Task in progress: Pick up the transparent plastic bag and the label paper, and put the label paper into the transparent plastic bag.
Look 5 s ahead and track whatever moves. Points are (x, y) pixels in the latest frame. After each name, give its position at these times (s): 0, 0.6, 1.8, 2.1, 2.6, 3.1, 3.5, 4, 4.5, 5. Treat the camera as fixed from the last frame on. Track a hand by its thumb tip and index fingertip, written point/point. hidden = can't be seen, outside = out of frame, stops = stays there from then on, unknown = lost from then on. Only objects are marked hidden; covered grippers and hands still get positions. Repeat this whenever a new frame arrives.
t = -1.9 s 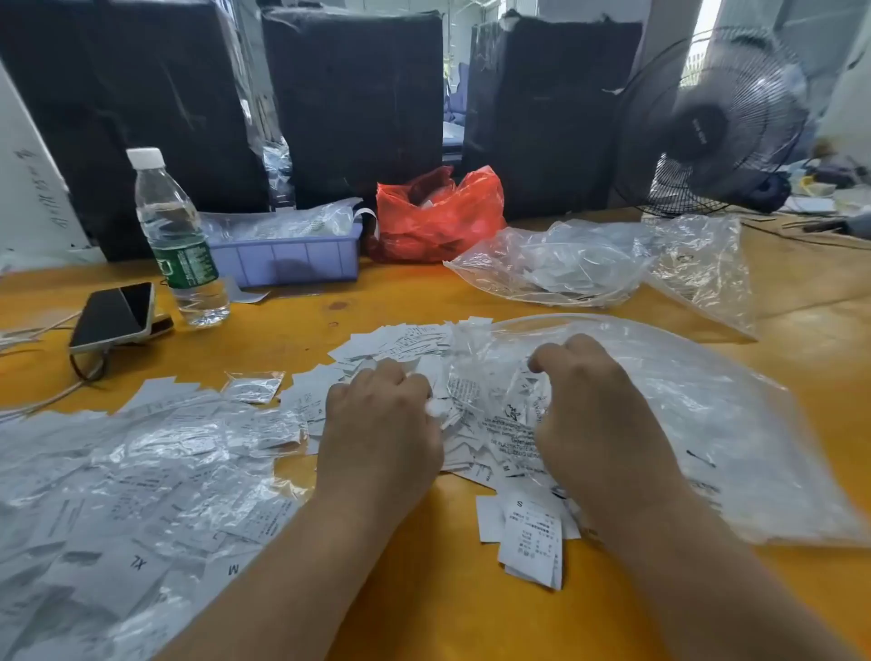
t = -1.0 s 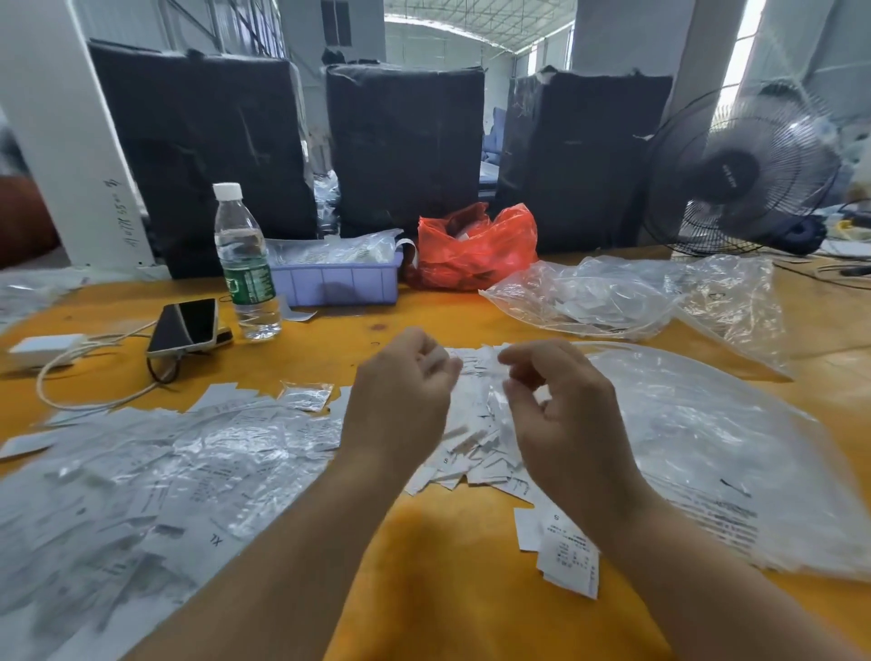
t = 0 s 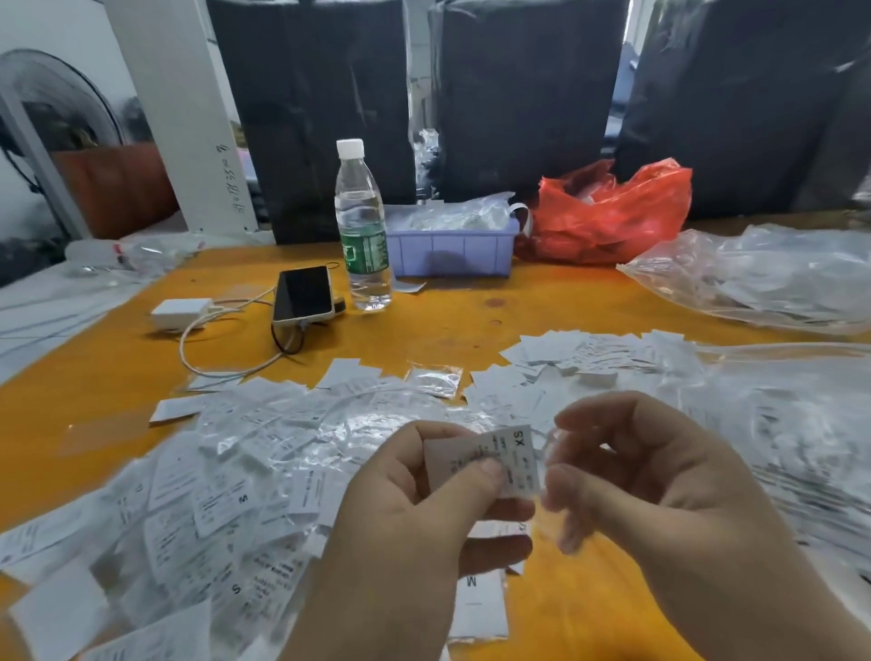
white XS label paper: (482, 462) (516, 457) (550, 438) (535, 461) (565, 453) (612, 450) (591, 474) (578, 509) (575, 511) (543, 506)
small transparent plastic bag: (551, 466) (557, 503) (563, 497) (513, 490) (488, 486) (511, 493) (526, 510) (534, 520) (532, 514) (528, 508)
left hand: (504, 467)/(498, 469) (495, 435)/(530, 433) (563, 513)/(574, 494) (510, 498)/(513, 499) (490, 452)/(492, 454) (522, 471)/(524, 461) (528, 491)/(541, 470) (551, 503)/(553, 493) (546, 515)/(541, 478) (529, 498)/(517, 457)
right hand: (549, 500)/(551, 443) (542, 510)/(537, 473) (555, 458)/(554, 426) (575, 460)/(550, 441) (566, 449)/(552, 444) (596, 474)/(590, 461) (585, 496)/(589, 518) (557, 525)/(589, 553) (551, 510)/(540, 505) (556, 496)/(544, 440)

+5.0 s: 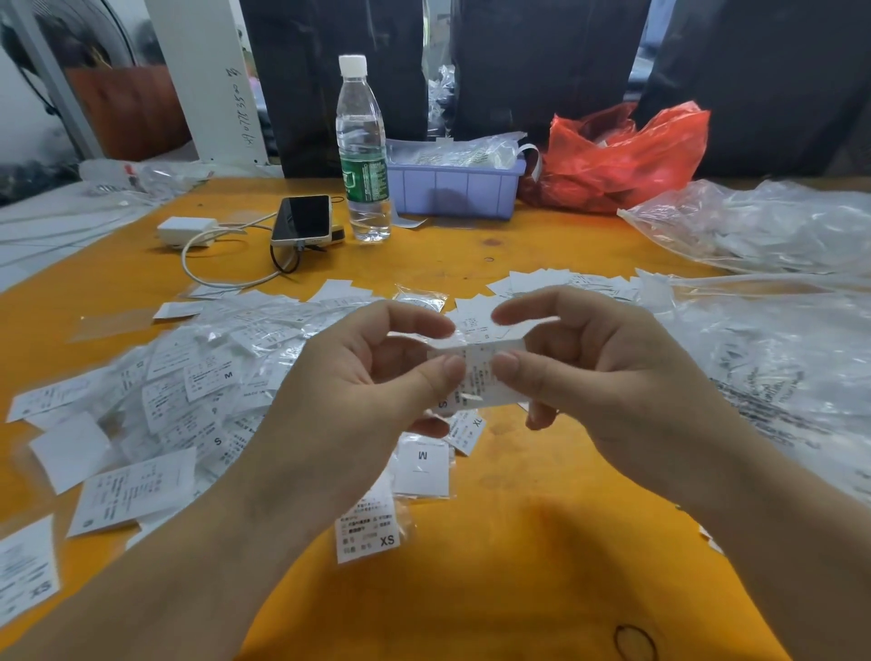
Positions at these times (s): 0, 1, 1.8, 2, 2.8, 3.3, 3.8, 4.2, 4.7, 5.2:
white XS label paper: (479, 376) (464, 384) (462, 387) (476, 389) (439, 399) (453, 420) (405, 398) (364, 427) hidden hidden
small transparent plastic bag: (465, 377) (461, 387) (462, 384) (476, 386) (442, 393) (454, 412) (406, 389) (367, 421) hidden hidden
left hand: (465, 365)/(462, 336) (470, 374)/(476, 364) (453, 361)/(479, 357) (463, 376)/(489, 373) (443, 351)/(462, 352) (447, 361)/(453, 378) (404, 344)/(406, 341) (368, 340)/(364, 296) (568, 355)/(557, 358) (588, 354)/(571, 345)
right hand: (489, 365)/(490, 325) (499, 357)/(484, 357) (488, 366)/(470, 348) (502, 353)/(483, 321) (477, 371)/(469, 362) (479, 385)/(473, 364) (488, 379)/(476, 362) (492, 379)/(489, 374) (826, 359)/(776, 346) (804, 417)/(798, 396)

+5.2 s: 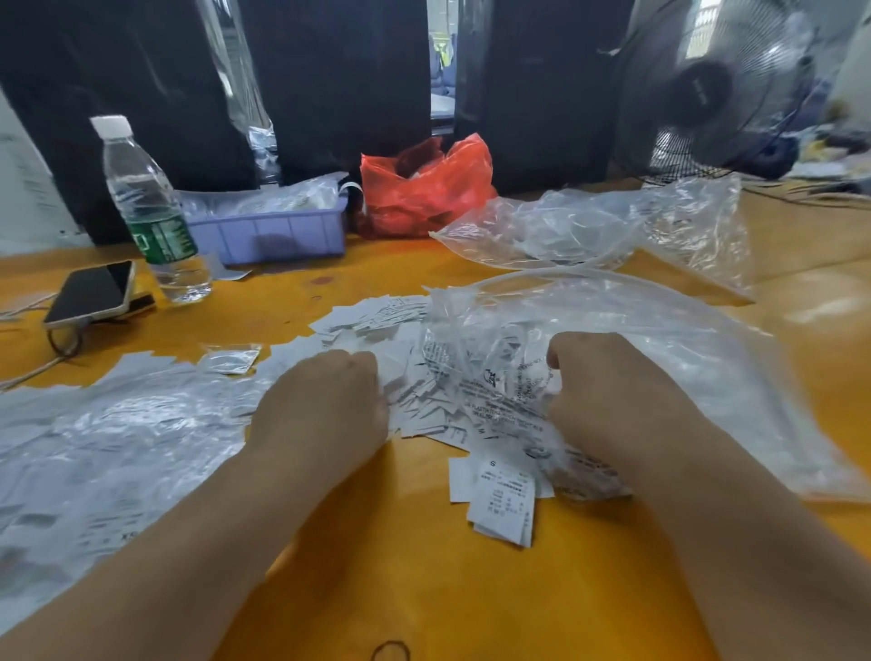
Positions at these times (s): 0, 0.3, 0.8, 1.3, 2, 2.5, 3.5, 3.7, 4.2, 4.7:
white S label paper: hidden hidden (319, 385) (259, 438) (207, 443) (236, 473) (253, 485) (271, 488) (285, 483) (249, 479)
small transparent plastic bag: hidden hidden hidden (499, 323) (242, 402) (257, 446) (285, 442) (305, 456) (302, 436) (271, 434)
left hand: (381, 375)/(371, 369) (373, 372)/(377, 375) (331, 370)/(305, 391) (258, 400)/(244, 414) (213, 408)/(214, 383) (249, 395)/(271, 437) (272, 436)/(275, 443) (283, 444)/(290, 443) (294, 448)/(311, 448) (222, 416)/(292, 439)
right hand: (556, 388)/(552, 370) (558, 366)/(530, 350) (530, 317)/(508, 302) (507, 301)/(493, 285) (247, 366)/(239, 349) (241, 405)/(245, 383) (505, 334)/(478, 340) (519, 340)/(498, 352) (245, 391)/(314, 449) (294, 426)/(266, 411)

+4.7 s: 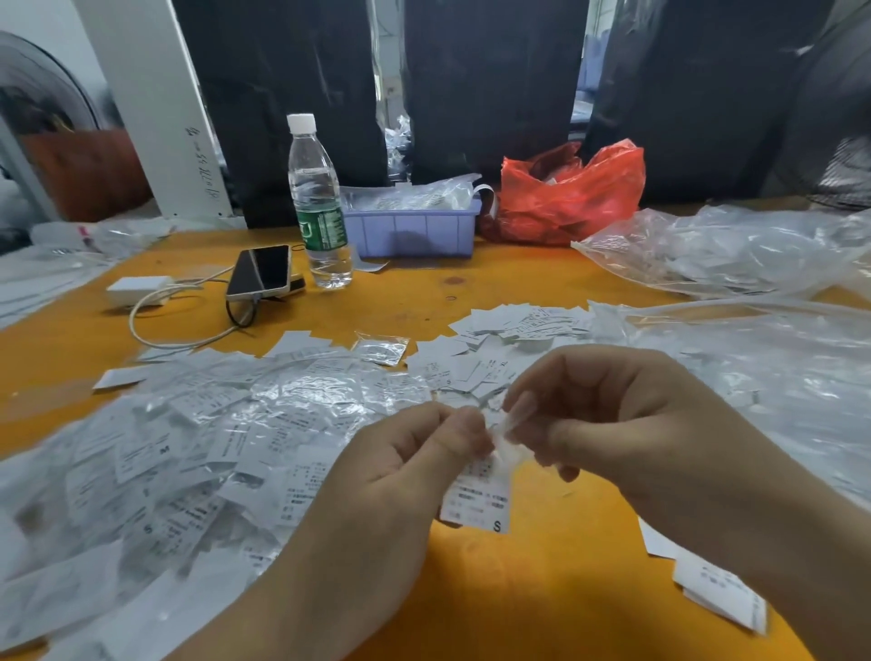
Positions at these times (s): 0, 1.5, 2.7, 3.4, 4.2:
white S label paper: (478, 491) (436, 459) (399, 419) (412, 440) (414, 404)
small transparent plastic bag: (501, 447) (479, 430) (480, 435) (489, 414) (504, 504)
left hand: (475, 424)/(500, 452) (472, 436)/(470, 412) (449, 397)/(469, 403) (473, 417)/(484, 422) (419, 392)/(439, 354)
right hand: (525, 444)/(499, 422) (488, 491)/(472, 404) (483, 481)/(454, 423) (484, 462)/(484, 438) (476, 474)/(473, 487)

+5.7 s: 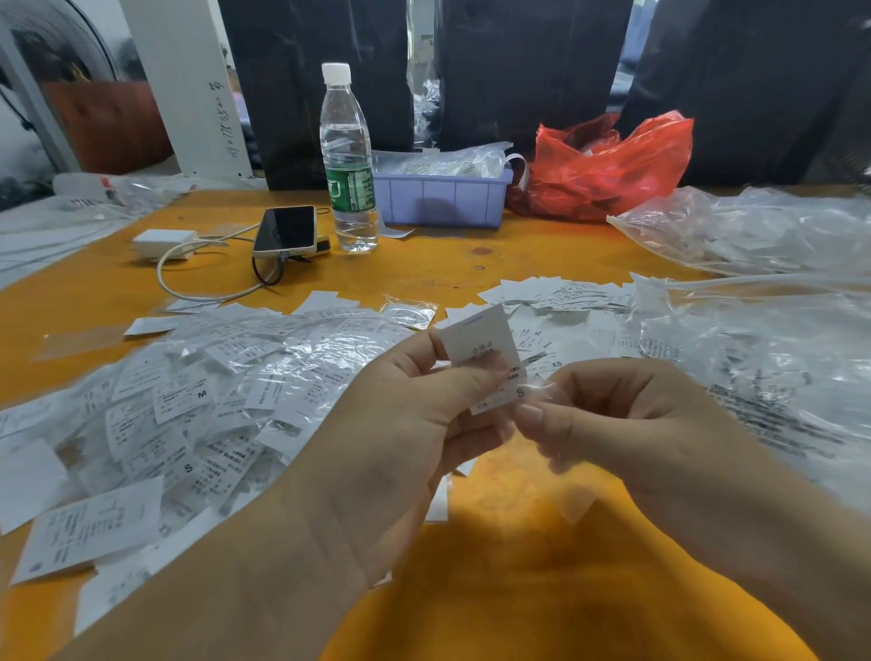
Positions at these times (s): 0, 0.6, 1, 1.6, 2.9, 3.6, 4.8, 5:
white S label paper: (483, 358) (493, 364) (500, 367) (490, 351) (547, 341) (547, 333) (572, 349) (567, 353)
small transparent plastic bag: (558, 466) (557, 478) (559, 469) (545, 426) (532, 458) (533, 443) (553, 453) (550, 456)
left hand: (515, 377)/(526, 349) (519, 383)/(524, 364) (528, 384)/(521, 364) (525, 362)/(522, 342) (518, 408)/(495, 428) (545, 366)/(544, 396) (560, 409)/(537, 436) (561, 406)/(533, 437)
right hand: (519, 423)/(528, 447) (518, 419)/(537, 456) (522, 404)/(526, 426) (530, 421)/(517, 423) (553, 391)/(534, 409) (582, 366)/(570, 377) (578, 354)/(569, 369) (568, 371)/(561, 372)

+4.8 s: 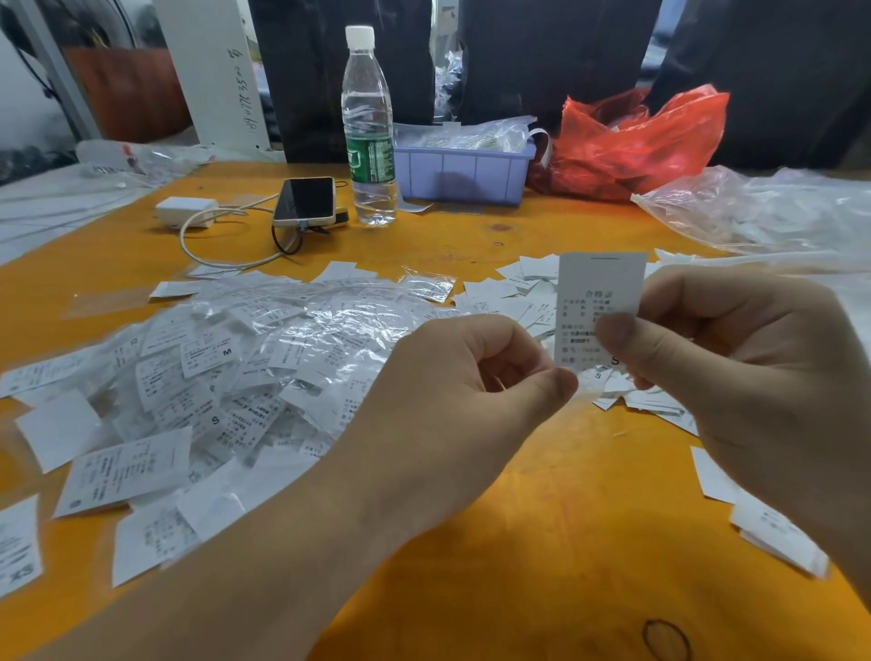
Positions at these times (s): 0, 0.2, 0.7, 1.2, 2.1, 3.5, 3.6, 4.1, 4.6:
white S label paper: (599, 312) (595, 315) (614, 314) (601, 317) (582, 335) (536, 349) (541, 347) (542, 345) (537, 350)
small transparent plastic bag: (574, 416) (571, 419) (564, 413) (572, 417) (556, 426) (523, 370) (528, 368) (536, 359) (533, 357)
left hand: (583, 373)/(559, 399) (585, 370)/(554, 399) (576, 365)/(549, 389) (591, 372)/(568, 396) (577, 349)/(560, 389) (572, 344)/(520, 364) (569, 345)/(527, 372) (569, 346)/(551, 361) (555, 354)/(552, 368)
right hand: (605, 317)/(595, 333) (595, 333)/(586, 336) (595, 343)/(582, 311) (600, 365)/(561, 331) (618, 351)/(590, 364) (591, 357)/(561, 355) (593, 353)/(569, 353) (604, 347)/(570, 340) (589, 355)/(568, 341)

